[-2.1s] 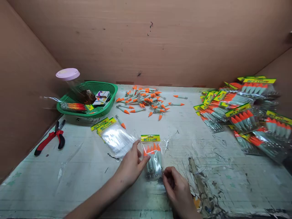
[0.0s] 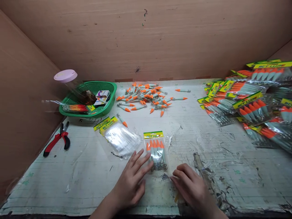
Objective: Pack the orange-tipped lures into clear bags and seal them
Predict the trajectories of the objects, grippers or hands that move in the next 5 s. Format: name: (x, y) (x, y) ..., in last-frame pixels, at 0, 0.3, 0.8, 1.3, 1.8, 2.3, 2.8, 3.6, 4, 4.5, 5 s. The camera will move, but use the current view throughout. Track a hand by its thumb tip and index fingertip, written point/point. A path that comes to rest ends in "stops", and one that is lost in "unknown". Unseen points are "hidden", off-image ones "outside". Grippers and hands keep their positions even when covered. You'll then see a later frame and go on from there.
clear bag filled with lures: (156, 151) (155, 152) (153, 153) (154, 153) (155, 152) (154, 152) (155, 154) (154, 160) (153, 156) outside (289, 118)
left hand: (145, 176)/(156, 161) (149, 180)/(153, 181) (150, 184)/(153, 184) (142, 180)/(152, 175) (147, 172)/(157, 152) (146, 172)/(155, 152) (145, 182)/(150, 183) (144, 170)/(146, 179) (153, 170)/(147, 176) unknown
right hand: (173, 177)/(169, 177) (158, 184)/(153, 185) (155, 185)/(158, 192) (214, 166)/(210, 159) (157, 170)/(155, 163) (160, 172)/(157, 162) (172, 189)/(163, 186) (167, 170)/(169, 177) (161, 170)/(165, 171) outside (279, 106)/(270, 112)

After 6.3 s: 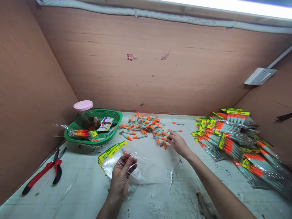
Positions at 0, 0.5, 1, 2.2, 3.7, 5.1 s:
clear bag with yellow header: (130, 163) (130, 161) (131, 164) (135, 171) (144, 168) (147, 170)
orange-tipped lure: (164, 139) (153, 141) (167, 170) (166, 185) (158, 173) (148, 175)
left hand: (133, 158)/(128, 156) (134, 158)/(129, 156) (134, 160)/(130, 157) (136, 160)/(133, 160) (150, 170)/(149, 167) (150, 170)/(154, 169)
right hand: (164, 138)/(164, 136) (160, 144)/(160, 143) (169, 178)/(166, 169) (183, 201)/(176, 189) (168, 194)/(162, 187) (164, 193)/(157, 182)

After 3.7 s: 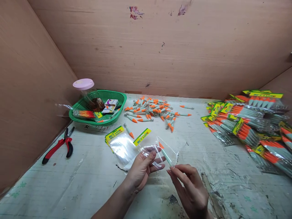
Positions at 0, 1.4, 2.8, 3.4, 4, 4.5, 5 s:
clear bag with yellow header: (151, 149) (153, 152) (144, 150) (145, 149) (144, 148) (131, 141) (133, 141)
orange-tipped lure: (166, 155) (155, 156) (143, 154) (142, 151) (141, 151) (130, 144) (131, 144)
orange-tipped lure: hidden hidden hidden hidden (158, 150) (143, 172) (153, 179)
orange-tipped lure: hidden hidden hidden hidden (178, 145) (168, 137) (168, 137)
left hand: (157, 151)/(155, 149) (157, 151)/(161, 151) (145, 146)/(147, 143) (142, 144)/(148, 141) (142, 145)/(147, 140) (129, 140)/(133, 131) (131, 139)/(136, 132)
right hand: (175, 174)/(170, 168) (171, 173)/(165, 163) (167, 126)/(171, 126) (168, 123)/(170, 122) (178, 134)/(181, 134) (154, 187)/(146, 179) (160, 174)/(152, 169)

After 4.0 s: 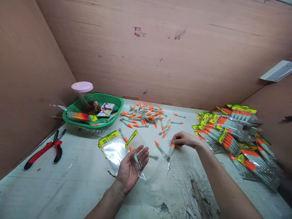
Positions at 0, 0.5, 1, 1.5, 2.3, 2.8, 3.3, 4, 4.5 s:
clear bag with yellow header: (138, 153) (126, 146) (128, 146) (129, 146) (142, 155) (144, 157) (145, 158) (139, 156) (129, 148)
orange-tipped lure: (135, 156) (124, 149) (126, 150) (127, 149) (139, 157) (140, 158) (143, 161) (136, 157) (127, 151)
orange-tipped lure: (152, 156) (136, 178) (146, 185) (148, 180) (145, 162) (148, 161) (146, 159) (139, 154) (130, 148)
orange-tipped lure: (161, 149) (158, 144) (158, 144) (158, 144) (158, 144) (158, 144) (158, 144) (154, 143) (150, 151)
orange-tipped lure: (171, 151) (163, 143) stops
left hand: (137, 150)/(142, 145) (124, 145)/(129, 136) (126, 144)/(132, 137) (128, 144)/(133, 139) (141, 149)/(148, 147) (142, 151)/(149, 149) (148, 157)/(150, 150) (139, 149)/(142, 145) (128, 144)/(132, 138)
right hand: (172, 141)/(174, 141) (146, 195)/(138, 186) (152, 181)/(145, 175) (154, 201)/(148, 193) (160, 179)/(151, 172) (160, 179)/(152, 172) (161, 176)/(153, 170) (161, 148)/(157, 147) (158, 159)/(152, 158)

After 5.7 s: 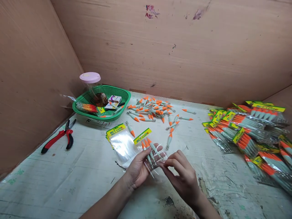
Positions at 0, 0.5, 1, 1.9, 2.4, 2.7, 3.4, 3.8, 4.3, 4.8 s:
orange-tipped lure: (147, 153) (142, 151) (145, 152) (150, 158) (149, 159) (149, 161) (144, 157) (144, 158) (145, 159) (142, 158)
orange-tipped lure: (150, 151) (145, 149) (148, 150) (153, 155) (152, 156) (152, 158) (147, 155) (147, 156) (148, 157) (145, 156)
orange-tipped lure: (154, 148) (148, 146) (151, 148) (157, 152) (156, 154) (156, 155) (150, 152) (151, 153) (151, 153) (149, 154)
orange-tipped lure: (169, 141) (169, 143) (164, 160) (160, 150) (159, 151) (159, 153) (155, 151) (156, 152) (155, 151) (152, 150)
left hand: (151, 147)/(155, 144) (146, 143)/(149, 140) (150, 146)/(152, 141) (154, 151)/(162, 150) (156, 152)/(157, 143) (156, 153)/(157, 144) (151, 147)/(152, 142) (152, 148)/(154, 144) (153, 149)/(153, 143) (152, 148)/(151, 143)
right hand: (168, 163)/(167, 166) (171, 152)/(169, 149) (173, 177)/(164, 170) (173, 166)/(169, 164) (169, 168)/(168, 163) (167, 167)/(166, 161) (166, 167)/(162, 155) (170, 165)/(166, 160) (167, 166)/(168, 169) (180, 126)/(175, 125)

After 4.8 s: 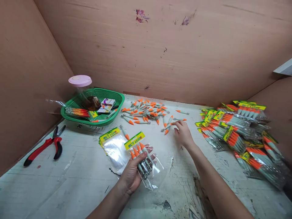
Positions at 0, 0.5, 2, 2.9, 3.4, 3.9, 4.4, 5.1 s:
clear bag with yellow header: (143, 158) (140, 155) (143, 157) (143, 159) (147, 160) (150, 164) (153, 166) (157, 172)
orange-tipped lure: (137, 163) (135, 161) (137, 162) (138, 165) (142, 168) (145, 171) (146, 173) (150, 173)
orange-tipped lure: (141, 161) (138, 158) (141, 160) (142, 162) (145, 165) (149, 169) (150, 171) (153, 172)
orange-tipped lure: (144, 158) (141, 155) (144, 157) (145, 160) (149, 163) (152, 167) (154, 169) (157, 170)
orange-tipped lure: (147, 154) (144, 152) (147, 155) (148, 157) (152, 161) (155, 165) (157, 167) (160, 170)
orange-tipped lure: (167, 127) (166, 142) (159, 162) (157, 163) (158, 162) (161, 166) (163, 169) (166, 170)
left hand: (147, 152)/(146, 147) (144, 150)/(143, 144) (147, 153)/(146, 146) (149, 154)/(148, 149) (154, 157)/(154, 152) (158, 161)/(157, 157) (158, 162)/(157, 158) (154, 164)/(142, 142)
right hand: (174, 127)/(170, 127) (171, 137)/(166, 138) (173, 185)/(166, 180) (169, 188)/(161, 182) (170, 182)/(168, 180) (171, 184)/(169, 183) (172, 190)/(170, 190) (171, 188)/(170, 191)

